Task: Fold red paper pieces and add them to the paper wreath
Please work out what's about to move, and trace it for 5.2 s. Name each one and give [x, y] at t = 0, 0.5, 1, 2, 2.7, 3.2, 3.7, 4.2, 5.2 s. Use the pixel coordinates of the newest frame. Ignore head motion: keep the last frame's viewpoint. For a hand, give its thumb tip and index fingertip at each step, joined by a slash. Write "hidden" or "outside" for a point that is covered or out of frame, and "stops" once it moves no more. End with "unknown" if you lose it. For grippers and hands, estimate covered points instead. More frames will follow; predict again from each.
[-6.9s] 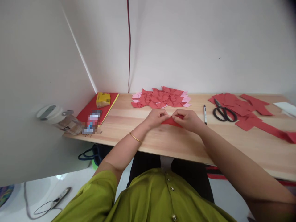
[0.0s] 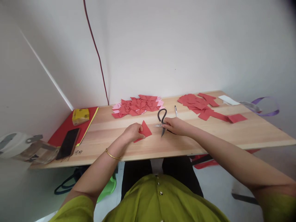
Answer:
black-handled scissors: [163, 123] [157, 122] [155, 127] [154, 129] [153, 129] [150, 130] [150, 131] [150, 133] [146, 136]
left hand: [144, 137]/[141, 133] [144, 138]/[142, 132] [144, 138]/[145, 130] [142, 132]/[148, 131] [142, 133]/[147, 130] [142, 133]/[147, 130] [141, 134]/[144, 132] stops
right hand: [163, 125]/[168, 127] [158, 126]/[160, 125] [158, 131]/[160, 129] [158, 134]/[155, 134] [158, 133]/[155, 133] [156, 136]/[154, 136] [158, 139]/[152, 136] [158, 140]/[151, 137] [152, 145]/[146, 142]

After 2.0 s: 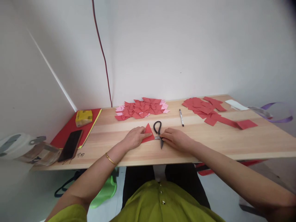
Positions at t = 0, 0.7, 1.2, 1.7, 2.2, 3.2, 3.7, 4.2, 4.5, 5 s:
black-handled scissors: [159, 133] [158, 133] [155, 134] [155, 135] [155, 137] [150, 141] [148, 143] [198, 113] [198, 116] [202, 118]
left hand: [146, 136]/[151, 135] [146, 137]/[151, 134] [146, 137]/[151, 134] [145, 138]/[148, 136] [144, 139]/[148, 136] [145, 139]/[146, 137] [144, 139]/[145, 137] [145, 142]/[145, 133] [143, 135]/[145, 135] [148, 133]/[151, 131]
right hand: [163, 139]/[159, 138] [163, 138]/[160, 138] [161, 141]/[158, 140] [163, 144]/[156, 140] [163, 145]/[155, 142] [156, 150]/[150, 147] [154, 156]/[148, 151] [196, 119]/[191, 115] [194, 119]/[193, 118] [167, 119]/[164, 116]

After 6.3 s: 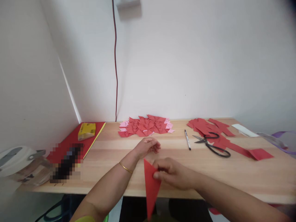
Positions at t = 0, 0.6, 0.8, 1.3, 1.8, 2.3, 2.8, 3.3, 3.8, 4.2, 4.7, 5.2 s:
folded red paper triangle: [151, 184] [156, 149] [158, 144] [160, 145] [163, 144] [159, 143] [159, 141] [159, 140] [158, 140] [156, 137] [155, 138] [153, 136]
left hand: [158, 141]/[159, 146] [157, 139]/[159, 142] [159, 142]/[161, 145] [159, 144]/[153, 150] [163, 154]/[154, 158] [158, 141]/[154, 145] [152, 136]/[149, 139] [153, 136]/[149, 141] [149, 133]/[147, 137] [147, 132]/[144, 137] [154, 137]/[151, 139] [152, 135]/[150, 138]
right hand: [154, 175]/[154, 180] [159, 140]/[158, 144] [161, 138]/[160, 141] [162, 137]/[161, 140] [164, 134]/[165, 139] [161, 138]/[161, 136] [162, 137]/[163, 140] [163, 135]/[164, 139] [162, 136]/[163, 139] [158, 144]/[154, 141] [158, 144]/[154, 142] [158, 146]/[157, 146]

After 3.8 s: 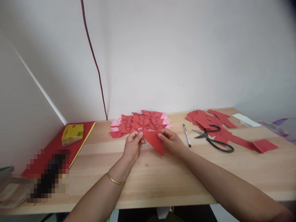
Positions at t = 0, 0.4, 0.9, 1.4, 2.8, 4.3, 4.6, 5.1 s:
folded red paper triangle: [154, 140] [151, 137] [151, 137] [148, 136] [149, 145] [149, 144] [149, 147] [145, 141]
black-handled scissors: [213, 138] [213, 138] [213, 138] [213, 138] [213, 138] hidden [199, 133] [164, 134]
left hand: [143, 133]/[141, 138] [141, 132]/[138, 138] [149, 137]/[146, 139] [146, 135]/[144, 138] [145, 135]/[143, 137] [147, 137]/[146, 135] [147, 138]/[148, 136] [142, 134]/[141, 131]
right hand: [158, 135]/[159, 138] [154, 146]/[149, 141] [154, 146]/[149, 142] [154, 148]/[153, 147] [155, 142]/[158, 146] unknown

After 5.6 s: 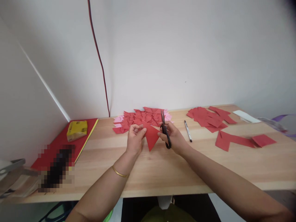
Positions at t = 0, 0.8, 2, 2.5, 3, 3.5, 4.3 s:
folded red paper triangle: [151, 136] [150, 138] [149, 139] [151, 140] [150, 140] [150, 140] [154, 145]
black-handled scissors: [165, 131] hidden [166, 143] [166, 143] [166, 143] [166, 140] [167, 144]
left hand: [147, 129]/[140, 128] [148, 131]/[144, 128] [148, 130]/[145, 127] [151, 133]/[147, 129] [151, 133]/[147, 129] [150, 133]/[147, 128] [157, 138]/[152, 132]

